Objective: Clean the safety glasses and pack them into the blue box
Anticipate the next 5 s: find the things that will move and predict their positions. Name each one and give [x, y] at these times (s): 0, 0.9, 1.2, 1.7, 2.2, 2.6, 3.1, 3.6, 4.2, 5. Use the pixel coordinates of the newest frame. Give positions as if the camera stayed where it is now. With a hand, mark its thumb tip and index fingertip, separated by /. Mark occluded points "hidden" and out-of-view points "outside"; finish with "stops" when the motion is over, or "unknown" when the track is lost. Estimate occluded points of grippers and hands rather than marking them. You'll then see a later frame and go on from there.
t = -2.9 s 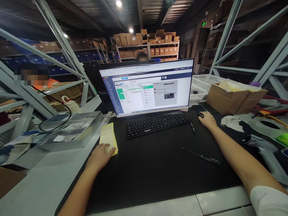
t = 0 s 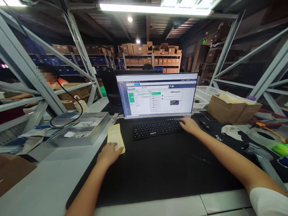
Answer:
left hand: [121, 146]/[115, 144] [121, 146]/[115, 144] [121, 147]/[115, 144] [121, 146]/[115, 144] [121, 147]/[115, 144] [121, 147]/[115, 144] [121, 147]/[115, 145] [144, 143]/[142, 137] [152, 133]/[147, 129] [145, 136]/[140, 133]
right hand: [181, 122]/[180, 120] [201, 124]/[202, 120] [201, 123]/[202, 120] [200, 123]/[203, 118] [200, 124]/[202, 120] [201, 124]/[201, 120] [201, 124]/[201, 121] [202, 122]/[203, 119] stops

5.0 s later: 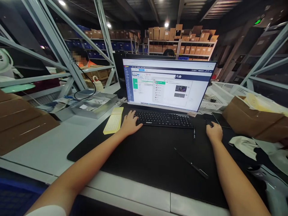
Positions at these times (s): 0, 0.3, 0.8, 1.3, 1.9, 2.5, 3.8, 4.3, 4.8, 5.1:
left hand: [140, 124]/[137, 119] [150, 121]/[148, 116] [164, 121]/[163, 116] [146, 121]/[143, 116] stops

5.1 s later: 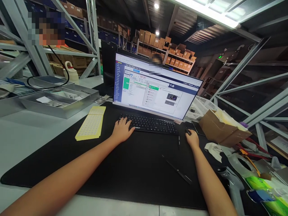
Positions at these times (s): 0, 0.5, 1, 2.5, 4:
black computer mouse: [189, 133] [190, 133] [195, 135] stops
right hand: [187, 133]/[187, 130] [188, 133]/[189, 130] [192, 135]/[194, 132] stops

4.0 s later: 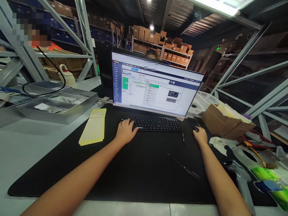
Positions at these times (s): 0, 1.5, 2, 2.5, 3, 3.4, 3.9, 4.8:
right hand: [195, 130]/[196, 127] [153, 122]/[157, 120] [153, 122]/[157, 120] [153, 122]/[157, 119] [192, 128]/[194, 125] [194, 131]/[197, 127] stops

